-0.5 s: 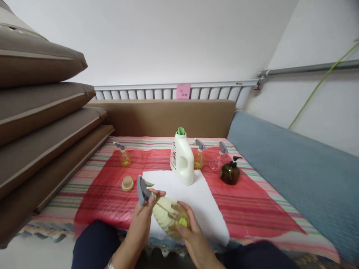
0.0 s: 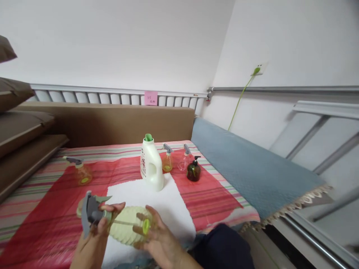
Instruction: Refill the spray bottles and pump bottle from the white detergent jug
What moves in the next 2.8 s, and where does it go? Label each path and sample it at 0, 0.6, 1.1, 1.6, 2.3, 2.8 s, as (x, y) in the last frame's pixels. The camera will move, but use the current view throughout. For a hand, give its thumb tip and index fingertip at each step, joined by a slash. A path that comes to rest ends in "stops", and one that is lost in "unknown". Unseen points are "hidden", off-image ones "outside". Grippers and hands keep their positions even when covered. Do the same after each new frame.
yellow translucent spray bottle body: (130, 226) (131, 230) (134, 235) (163, 231) (163, 223) (138, 231)
gray trigger spray head with tube: (91, 212) (91, 213) (82, 210) (102, 176) (119, 193) (115, 194)
left hand: (107, 213)/(110, 211) (103, 216)/(109, 210) (92, 212)/(101, 207) (111, 179)/(109, 184) (127, 198)/(121, 197) (141, 229)/(129, 207)
right hand: (153, 227)/(144, 212) (147, 238)/(144, 214) (152, 230)/(144, 219) (175, 229)/(167, 223) (175, 220)/(165, 217) (151, 223)/(138, 227)

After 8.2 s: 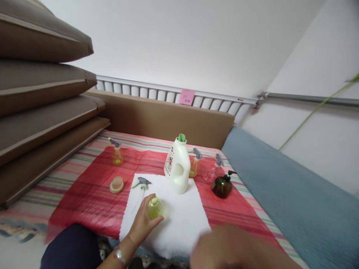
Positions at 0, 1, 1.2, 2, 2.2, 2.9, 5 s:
white detergent jug: (178, 164) (191, 161) (205, 182) (219, 219) (218, 219) (217, 218) hidden
left hand: (159, 215)/(154, 196) (162, 217)/(156, 197) (163, 216)/(157, 197) (164, 218)/(159, 198) stops
right hand: (188, 252)/(179, 232) (199, 161)/(202, 161) (212, 171)/(215, 173) (220, 208)/(219, 196) (218, 208)/(216, 195) (215, 206)/(213, 195) unknown

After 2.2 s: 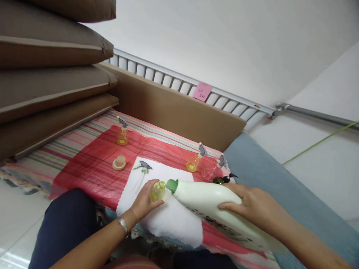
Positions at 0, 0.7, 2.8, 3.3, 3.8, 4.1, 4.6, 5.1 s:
white detergent jug: (222, 211) (223, 209) hidden hidden (229, 208) stops

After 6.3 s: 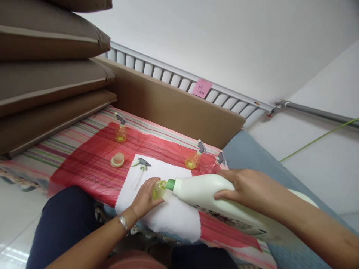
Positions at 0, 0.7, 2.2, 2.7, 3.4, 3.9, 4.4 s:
yellow translucent spray bottle body: (159, 191) (159, 190) (159, 190) (159, 190) (139, 177) (110, 182) (113, 182)
white detergent jug: (229, 204) (228, 203) (229, 203) (229, 204) (203, 189) (186, 153) (181, 150)
left hand: (162, 200)/(161, 180) (162, 199)/(161, 180) (163, 199)/(161, 181) (163, 199)/(161, 180) (144, 180)/(139, 165) (115, 184)/(108, 171) (117, 182)/(110, 170)
right hand: (215, 192)/(222, 187) (215, 192)/(222, 186) (215, 192)/(222, 186) (215, 192)/(222, 187) (214, 184)/(216, 188) (188, 155)/(192, 160) (179, 158)/(183, 159)

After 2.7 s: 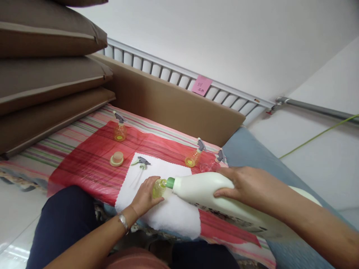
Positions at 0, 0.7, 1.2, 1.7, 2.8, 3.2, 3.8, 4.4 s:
yellow translucent spray bottle body: (159, 188) (138, 176) (109, 181) (112, 181) (139, 183) (149, 183) (152, 185) (151, 187)
gray trigger spray head with tube: (143, 162) (143, 162) (143, 162) (143, 162) (144, 157) (185, 157) (171, 163) (157, 174)
white detergent jug: (229, 202) (202, 187) (185, 151) (180, 148) stops
left hand: (162, 198)/(161, 179) (143, 179)/(138, 164) (114, 183)/(107, 170) (116, 182)/(110, 170) unknown
right hand: (215, 190)/(222, 185) (214, 182)/(216, 186) (188, 153)/(191, 158) (179, 157)/(183, 158) (146, 156)/(147, 159) (182, 160)/(178, 160) (168, 168)/(169, 166) (157, 179)/(155, 174)

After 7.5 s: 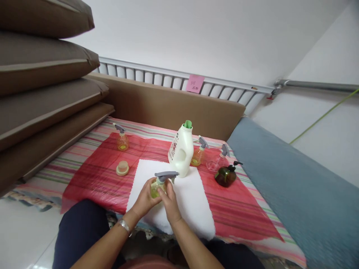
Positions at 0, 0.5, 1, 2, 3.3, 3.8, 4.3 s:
gray trigger spray head with tube: (165, 176) (163, 176) (160, 179) (158, 173) (160, 181) (159, 182) (157, 172)
right hand: (159, 189)/(162, 178) (165, 194)/(164, 187) (163, 182)/(158, 179) (156, 180)/(157, 165) (163, 181)/(166, 176) (159, 181)/(159, 180) (155, 176)/(160, 167)

